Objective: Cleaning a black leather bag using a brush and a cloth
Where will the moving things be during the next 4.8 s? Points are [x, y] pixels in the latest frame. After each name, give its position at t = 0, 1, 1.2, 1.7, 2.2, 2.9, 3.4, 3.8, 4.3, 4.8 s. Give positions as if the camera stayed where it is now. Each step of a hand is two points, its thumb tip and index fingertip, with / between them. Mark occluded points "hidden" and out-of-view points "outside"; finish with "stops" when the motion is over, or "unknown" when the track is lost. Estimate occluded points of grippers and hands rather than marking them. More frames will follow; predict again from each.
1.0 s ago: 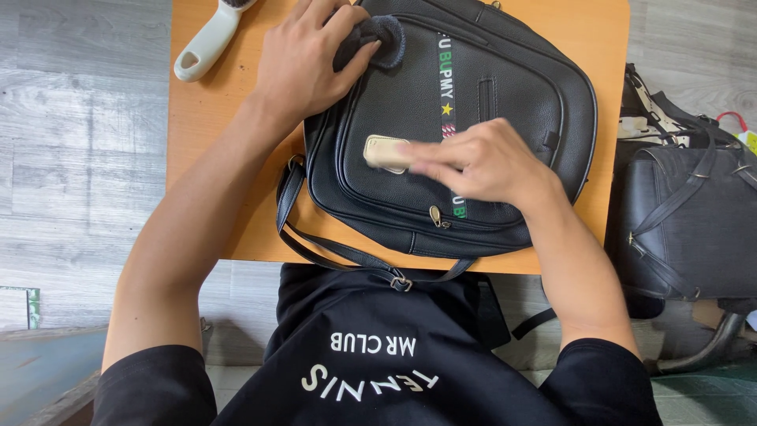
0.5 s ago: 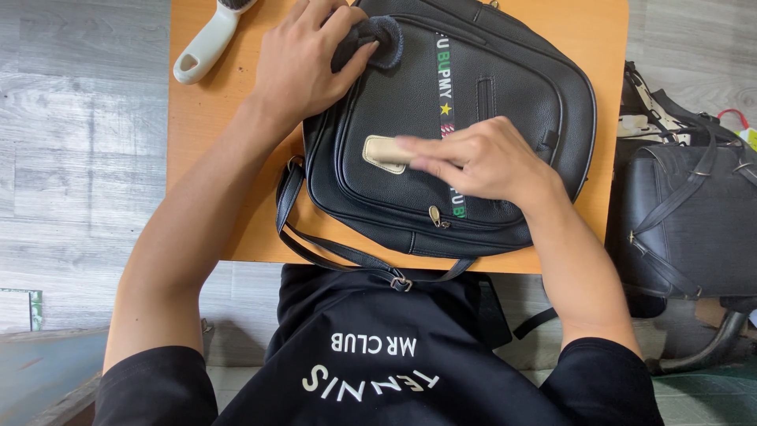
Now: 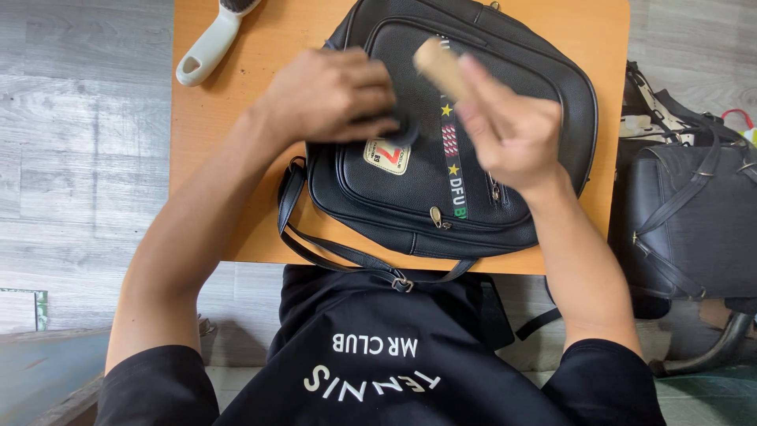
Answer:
wooden brush: [464, 85] [472, 76] [468, 77] [470, 77] [471, 76] [474, 72] stops
dark grey cloth: [388, 124] [391, 133] [383, 172] [391, 182] [385, 135] [383, 123] [416, 115] [429, 148] [434, 151] [433, 140]
left hand: [398, 121]/[382, 100] [383, 142]/[374, 122] [374, 186]/[371, 164] [389, 187]/[380, 165] [364, 159]/[386, 110] [380, 131]/[384, 121] [400, 139]/[403, 130] [398, 185]/[410, 172] [402, 192]/[414, 175] [406, 183]/[416, 165]
right hand: [462, 107]/[467, 71] [471, 90]/[482, 53] [469, 91]/[479, 54] [470, 90]/[480, 54] [472, 89]/[482, 53] stops

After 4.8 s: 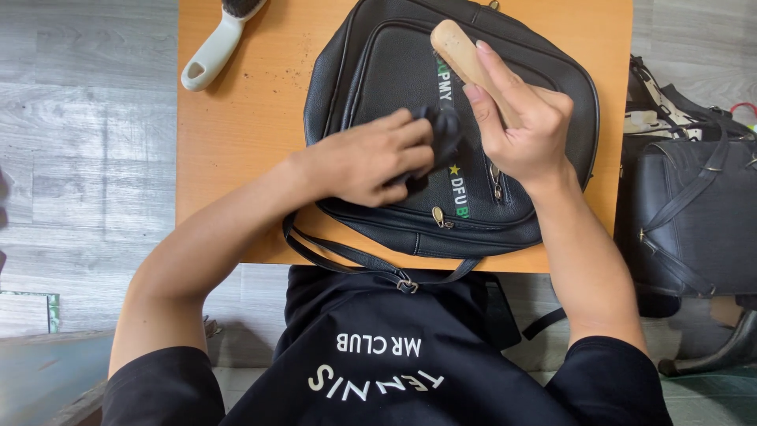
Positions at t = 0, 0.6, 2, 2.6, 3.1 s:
wooden brush: [474, 71] [463, 86] [411, 120] [401, 115] [407, 111]
dark grey cloth: [433, 140] [384, 30] [366, 37] [358, 41] [363, 30]
left hand: [407, 183]/[416, 165] [362, 80]/[375, 66] [358, 68]/[365, 55] [354, 65]/[358, 53] [355, 63]/[361, 48]
right hand: [475, 85]/[485, 49] [460, 100]/[466, 66] [407, 131]/[394, 109] [405, 124]/[389, 100] [408, 128]/[393, 97]

